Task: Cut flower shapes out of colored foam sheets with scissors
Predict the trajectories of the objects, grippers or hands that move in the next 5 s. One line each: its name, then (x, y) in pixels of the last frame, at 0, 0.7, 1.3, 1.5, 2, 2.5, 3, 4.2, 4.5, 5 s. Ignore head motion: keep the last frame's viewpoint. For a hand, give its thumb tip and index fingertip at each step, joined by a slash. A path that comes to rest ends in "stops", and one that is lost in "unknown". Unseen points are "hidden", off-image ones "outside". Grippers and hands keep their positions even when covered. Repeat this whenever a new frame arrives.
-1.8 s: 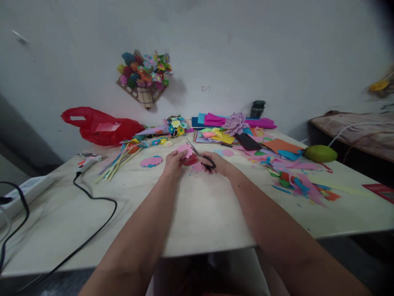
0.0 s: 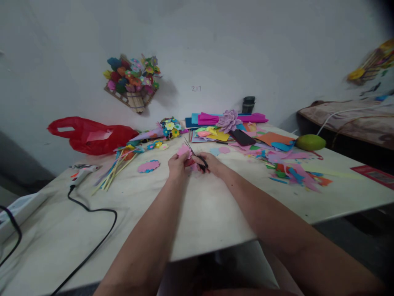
right hand: (192, 157)/(195, 162) (191, 157)/(194, 162) (191, 157)/(194, 163) (191, 157)/(194, 163) (191, 157)/(194, 163) (191, 157)/(194, 162) (191, 158)/(193, 162) (199, 153)/(199, 159) (198, 156)/(198, 161) (198, 157)/(200, 164)

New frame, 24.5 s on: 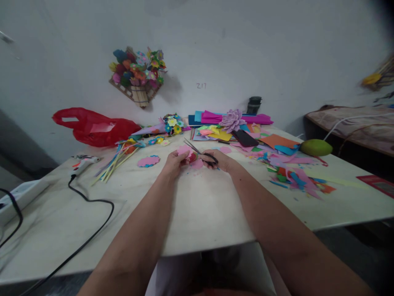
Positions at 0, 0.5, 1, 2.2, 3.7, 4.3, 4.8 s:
black-handled scissors: (201, 154) (201, 154) (202, 152) (207, 147) (205, 150) (217, 142) (224, 142)
pink foam flower cutout: (184, 150) (186, 153) (189, 156) (195, 153) (148, 160) stops
left hand: (192, 151)/(188, 155) (192, 153)/(188, 155) (192, 156)/(194, 154) (192, 154)/(189, 156) (172, 151)/(171, 153) (188, 158)/(183, 152) (196, 158)/(194, 154)
right hand: (197, 157)/(204, 162) (198, 157)/(204, 162) (198, 160)/(199, 156) (202, 153)/(204, 145) (199, 155)/(201, 151) (212, 147)/(216, 145) (224, 148)/(226, 143)

